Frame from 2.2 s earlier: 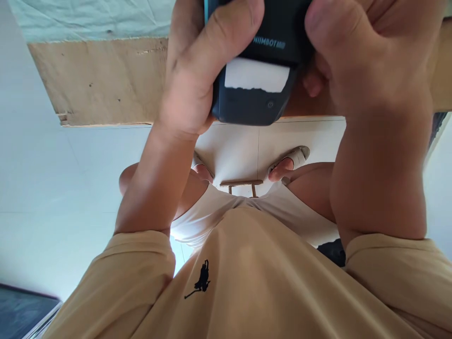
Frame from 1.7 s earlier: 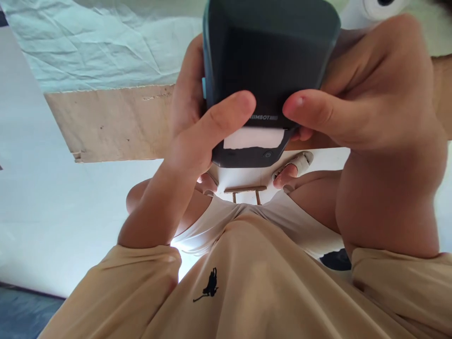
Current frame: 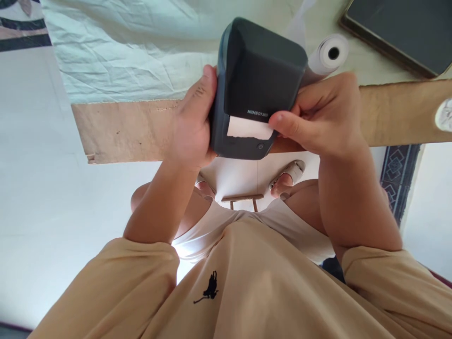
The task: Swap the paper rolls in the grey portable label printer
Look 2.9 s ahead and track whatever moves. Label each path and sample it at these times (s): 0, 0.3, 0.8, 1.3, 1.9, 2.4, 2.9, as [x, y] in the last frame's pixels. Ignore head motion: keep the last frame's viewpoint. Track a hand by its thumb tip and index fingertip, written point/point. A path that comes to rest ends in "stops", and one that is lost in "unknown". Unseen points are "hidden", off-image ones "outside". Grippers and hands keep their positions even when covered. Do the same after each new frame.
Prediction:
grey portable label printer: [254, 89] [256, 92] [261, 91] [252, 96] [249, 97] [260, 94] [258, 94]
white paper roll with wide black core: hidden hidden hidden [261, 100] [336, 57] [400, 22] hidden
left hand: [211, 41]/[247, 79] [213, 44]/[249, 83] [207, 30]/[249, 73] [237, 68]/[242, 88] [218, 38]/[243, 96] [232, 45]/[246, 91] [246, 53]/[244, 91]
right hand: [259, 125]/[301, 137] [256, 143]/[287, 144] [267, 121]/[319, 142] [272, 72]/[275, 94] unknown

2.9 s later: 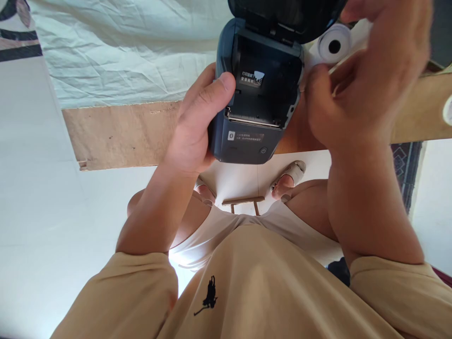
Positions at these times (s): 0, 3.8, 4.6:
grey portable label printer: [257, 90] [241, 89] [242, 93]
white paper roll with narrow core: [328, 49] [244, 98] hidden
left hand: [242, 45]/[242, 88] [226, 10]/outside [221, 73]/[233, 83]
right hand: [314, 85]/[322, 33] [306, 73]/[326, 11] [251, 112]/[255, 38]

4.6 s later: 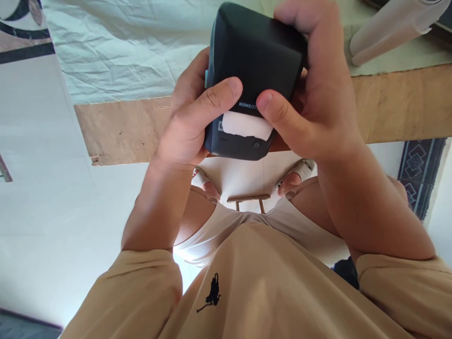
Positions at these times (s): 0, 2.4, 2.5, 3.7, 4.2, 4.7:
white paper roll with narrow core: hidden hidden [411, 13] [323, 74] stops
dark smartphone: [439, 33] hidden hidden outside outside outside
left hand: [232, 60]/[243, 73] [227, 41]/[244, 47] [222, 37]/[239, 45] [228, 64]/[232, 58] [230, 70]/[234, 63] [239, 73]/[227, 59]

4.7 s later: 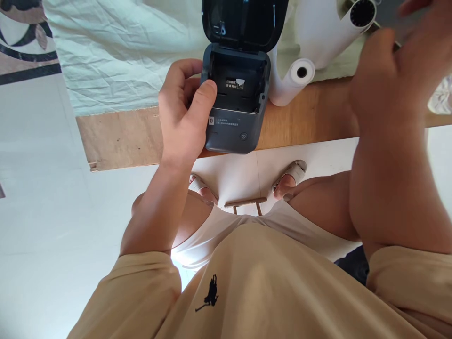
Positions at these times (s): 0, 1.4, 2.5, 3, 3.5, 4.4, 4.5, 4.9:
grey portable label printer: [235, 92] [239, 89] [239, 90] [236, 91] [236, 92] [244, 95] stops
white paper roll with wide black core: [339, 33] [339, 45] hidden [253, 65] [244, 84] hidden hidden hidden
dark smartphone: [395, 19] [381, 30] stops
left hand: [216, 84]/[210, 73] [220, 80]/[224, 58] [220, 83]/[224, 62] [217, 102]/[220, 58] [223, 105]/[225, 57] [237, 123]/[216, 52] [240, 125]/[223, 48] [229, 91]/[236, 77]
right hand: [379, 44]/outside [326, 75]/[333, 29] unknown

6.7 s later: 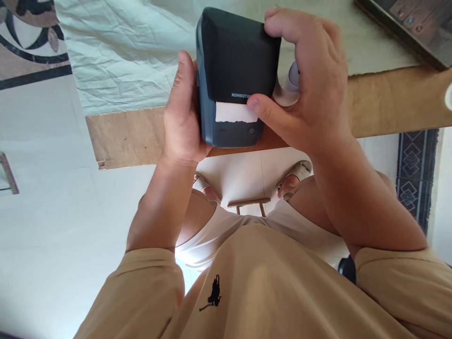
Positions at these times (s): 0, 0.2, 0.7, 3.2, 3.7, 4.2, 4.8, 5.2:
grey portable label printer: [235, 79] [237, 80] [238, 81] [241, 87] [243, 87] stops
white paper roll with narrow core: [289, 83] [289, 83] [289, 83] [289, 83] [289, 83] [289, 83] [310, 78] [304, 79]
left hand: [179, 34]/[246, 45] [217, 63]/[237, 58] [223, 61]/[241, 69] [218, 66]/[234, 78] [202, 52]/[239, 66] [217, 56]/[236, 78] [220, 60]/[234, 79] [213, 54]/[237, 75]
right hand: [253, 103]/[261, 33] [259, 97]/[260, 33] [261, 90]/[260, 38] unknown

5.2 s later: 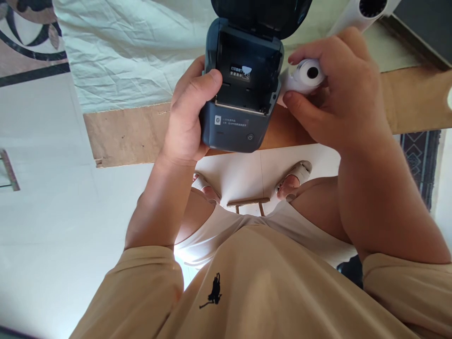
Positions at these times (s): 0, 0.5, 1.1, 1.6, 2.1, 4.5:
white paper roll with narrow core: [302, 78] [303, 77] [257, 60] [236, 82] [245, 85] [259, 82]
left hand: [209, 52]/[235, 73] [214, 51]/[245, 62] [200, 35]/[231, 74] [208, 66]/[225, 61] [234, 95]/[230, 35] [216, 53]/[230, 77]
right hand: [288, 103]/[284, 64] [291, 104]/[286, 54] [255, 82]/[233, 9] [234, 121]/[238, 107] [286, 50]/[274, 27] [286, 58]/[281, 58]

